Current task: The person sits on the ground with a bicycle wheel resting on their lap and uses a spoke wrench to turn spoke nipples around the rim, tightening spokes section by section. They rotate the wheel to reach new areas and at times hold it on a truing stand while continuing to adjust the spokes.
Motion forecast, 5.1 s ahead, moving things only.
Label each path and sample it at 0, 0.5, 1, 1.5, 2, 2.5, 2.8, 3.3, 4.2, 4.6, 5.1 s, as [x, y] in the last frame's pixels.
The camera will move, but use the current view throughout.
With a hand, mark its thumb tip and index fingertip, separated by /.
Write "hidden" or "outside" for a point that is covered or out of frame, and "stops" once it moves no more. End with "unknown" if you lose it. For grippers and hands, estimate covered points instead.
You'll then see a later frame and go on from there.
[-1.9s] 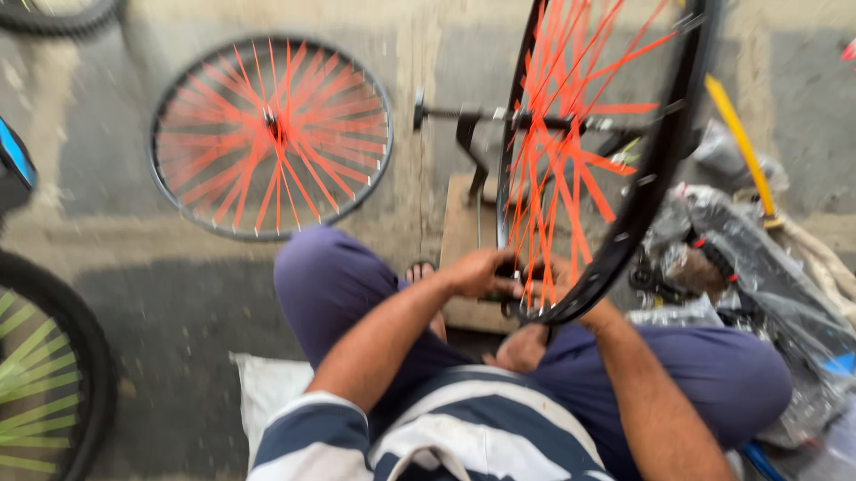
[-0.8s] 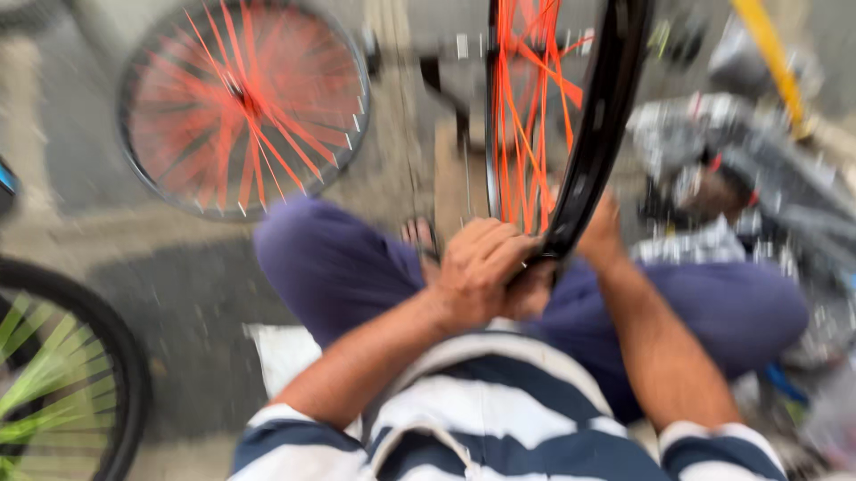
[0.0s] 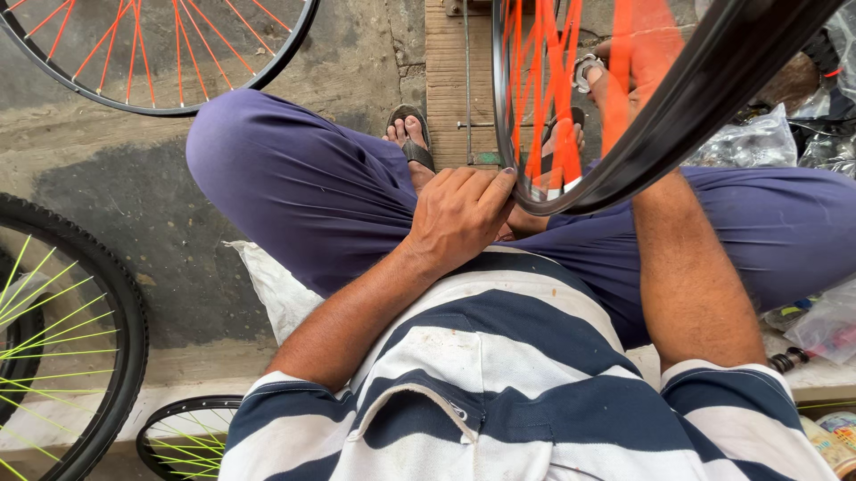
black bicycle wheel with orange spokes: [615, 80] [618, 80] [633, 75] [648, 47] [654, 60] [649, 58] [662, 39] [651, 34] [647, 54] stops
round silver spoke wrench: [587, 72] [587, 74] [579, 77] [539, 117] [536, 124] [549, 136] [540, 123] [535, 129] [542, 126] [544, 125] [546, 132]
left hand: [511, 203]/[511, 172] [509, 205]/[512, 173] [532, 216]/[524, 183] [556, 32]/outside [568, 56]/[540, 13] [570, 55]/[547, 22] [563, 53]/[538, 11] [567, 61]/[537, 19] [551, 50]/outside [559, 71]/[538, 15] [572, 77]/[549, 14]
right hand: [593, 69]/[600, 51] [592, 70]/[597, 49] [584, 72]/[595, 56] [552, 117]/[546, 98] [544, 133]/[530, 108] [555, 148]/[541, 118] [531, 135]/[554, 113] [522, 148]/[527, 113] [565, 127]/[556, 97] [545, 124]/[542, 101] [538, 141]/[536, 115]

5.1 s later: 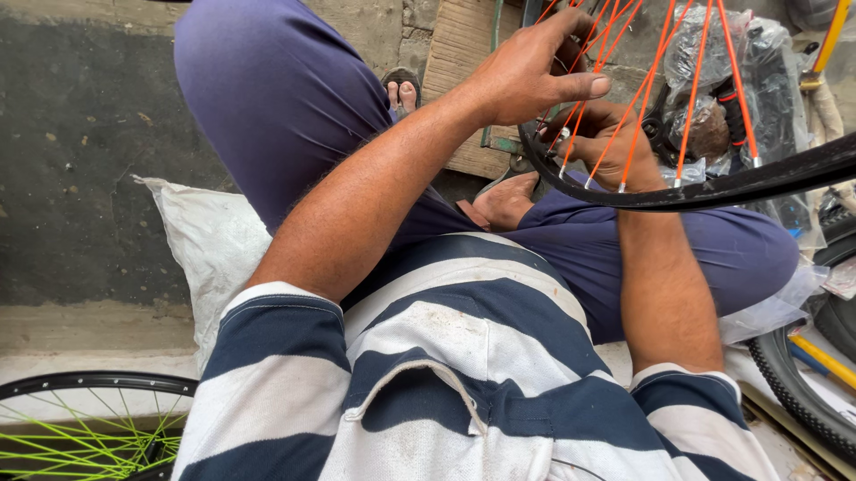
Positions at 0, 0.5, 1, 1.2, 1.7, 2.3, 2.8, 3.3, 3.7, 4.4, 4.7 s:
black bicycle wheel with orange spokes: [675, 91] [690, 73] [694, 79] [688, 83] [683, 81] [681, 80] [694, 24] outside outside [644, 64] [644, 82]
round silver spoke wrench: [559, 136] [577, 156] [587, 168] [582, 160] [570, 142] [557, 123] [542, 129] hidden hidden [595, 87] [598, 94]
left hand: [603, 90]/[588, 24] [621, 92]/[605, 24] [632, 94]/[616, 34] [589, 91]/[581, 27] [586, 81]/[570, 72] [578, 81]/[562, 72] [542, 149]/[561, 126] [515, 106]/[508, 61] [584, 20]/[575, 0] [520, 195]/[533, 169] [527, 196]/[536, 172]
right hand: [551, 143]/[551, 118] [602, 148]/[589, 92] [601, 186]/[586, 146] [529, 147]/[550, 97] [566, 108]/[568, 84] [552, 142]/[556, 119] [566, 140]/[569, 116] [529, 92]/[525, 76] [531, 84]/[526, 70] [602, 103]/[611, 96] [613, 90]/[620, 75]

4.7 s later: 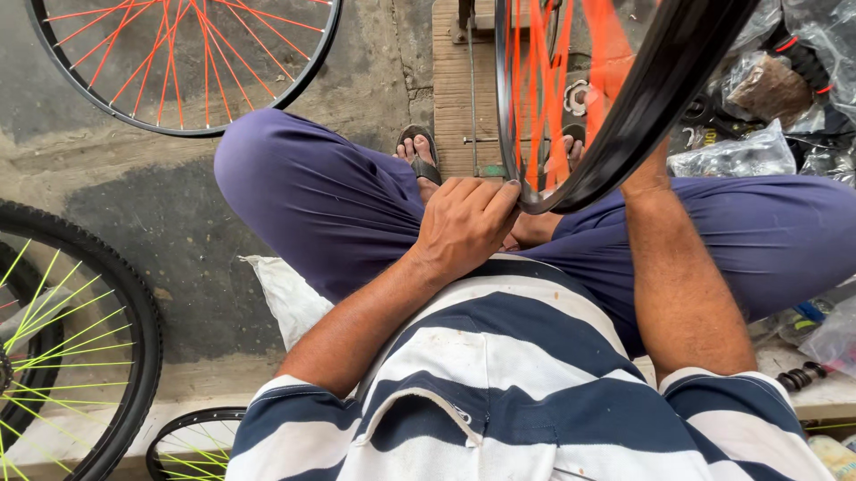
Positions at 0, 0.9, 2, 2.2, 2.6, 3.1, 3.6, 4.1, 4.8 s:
black bicycle wheel with orange spokes: [595, 80] [596, 85] [592, 88] [593, 88] [593, 88] [593, 88] [591, 89] [619, 74] [639, 76]
round silver spoke wrench: [578, 98] [573, 104] hidden hidden hidden hidden hidden [553, 119] hidden
left hand: [516, 212]/[514, 188] [572, 227]/[542, 181] [507, 204]/[505, 181] [510, 203]/[506, 180] [509, 204]/[508, 182] [510, 205]/[509, 181] [515, 204]/[512, 186] [522, 82]/[508, 48] [557, 94]/[539, 50]
right hand: [590, 90]/[595, 74] [584, 111]/[578, 111] [550, 132]/[545, 136] [550, 128]/[544, 138] [553, 118]/[546, 139] [549, 126]/[546, 139] [551, 122]/[544, 137] [558, 122]/[555, 106] [545, 131]/[537, 121]

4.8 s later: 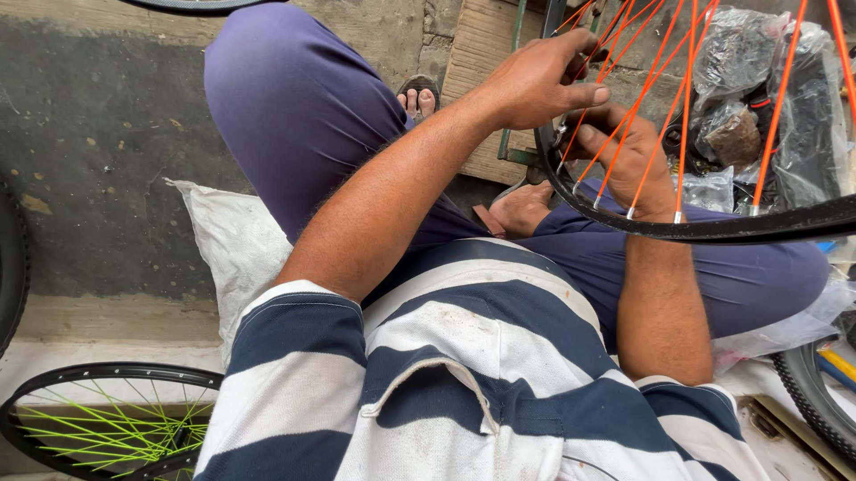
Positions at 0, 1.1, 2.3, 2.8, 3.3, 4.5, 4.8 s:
black bicycle wheel with orange spokes: [689, 107] [690, 106] [693, 112] [692, 104] [689, 103] [725, 74] [703, 67]
round silver spoke wrench: hidden [564, 131] [591, 181] [569, 152] [563, 146] [611, 185] [579, 143]
left hand: [604, 97]/[594, 43] [600, 94]/[589, 41] [632, 113]/[622, 80] [601, 65]/[598, 64] [593, 90]/[596, 72] [593, 186]/[615, 175] [584, 156]/[570, 118]
right hand: [582, 132]/[574, 119] [583, 119]/[578, 110] [594, 171]/[585, 142] [575, 153]/[569, 124] [568, 155]/[579, 121] [599, 219]/[602, 210] [592, 171]/[598, 144]

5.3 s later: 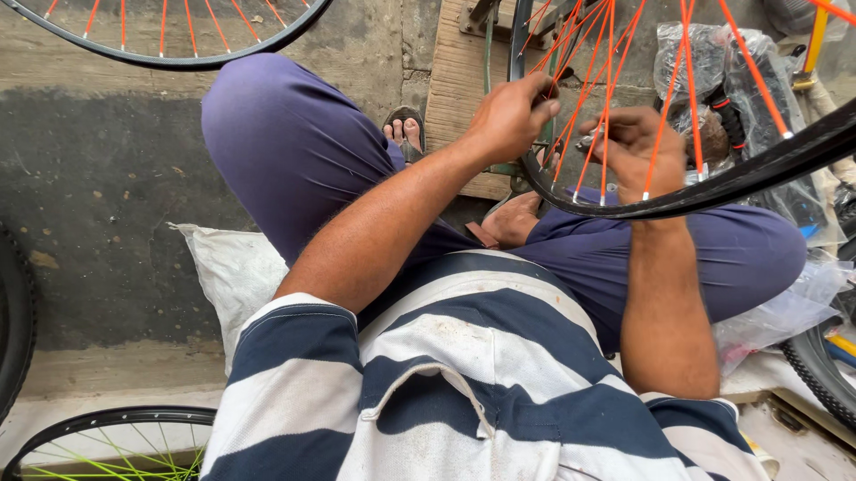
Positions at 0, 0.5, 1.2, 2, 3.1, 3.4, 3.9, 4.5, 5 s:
black bicycle wheel with orange spokes: [662, 94] [655, 102] [667, 40] [668, 56] [637, 76] [664, 104] [665, 93] [668, 96] [661, 105]
round silver spoke wrench: [590, 139] hidden hidden [456, 83] hidden hidden [570, 124] [566, 128] [550, 141]
left hand: [557, 95]/[549, 84] [553, 145]/[548, 119] [536, 137]/[534, 113] outside outside [568, 59]/[543, 15] [560, 95]/[547, 60] [558, 97]/[548, 83] [554, 100]/[548, 85]
right hand: [593, 144]/[601, 121] [548, 157]/[549, 132] [542, 187]/[539, 166] [515, 107]/[522, 77] [485, 138]/[475, 119] [576, 133]/[570, 118] [575, 131]/[580, 108] [576, 133]/[574, 116] [567, 140]/[563, 123]

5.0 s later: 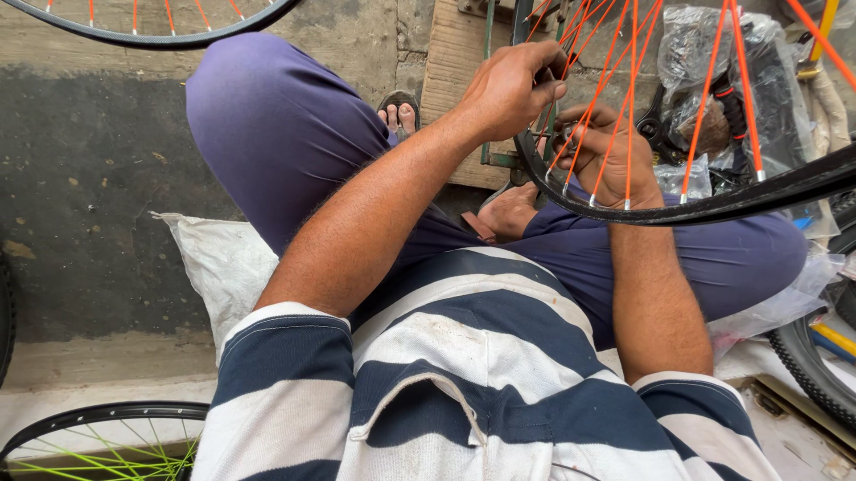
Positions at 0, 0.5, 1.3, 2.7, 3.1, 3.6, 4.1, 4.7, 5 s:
black bicycle wheel with orange spokes: [675, 96] [671, 102] [668, 64] outside outside [624, 108] [633, 115] [635, 118] [681, 118]
round silver spoke wrench: [564, 136] [551, 138] [554, 138] hidden hidden [613, 103] [618, 112] [572, 144] [578, 145]
left hand: [563, 88]/[556, 72] [562, 92]/[555, 78] [546, 152]/[541, 122] [610, 192]/[624, 158] [511, 196]/[524, 171] [523, 205]/[534, 182] [522, 207]/[532, 184] [523, 211]/[534, 185] [595, 243]/[590, 196]
right hand: [574, 131]/[570, 112] [558, 134]/[548, 118] [550, 143]/[557, 107] [576, 99]/[578, 80] [582, 108]/[587, 84] [586, 99]/[587, 89] [583, 106]/[582, 106] [547, 133]/[536, 138] [553, 123]/[540, 142]

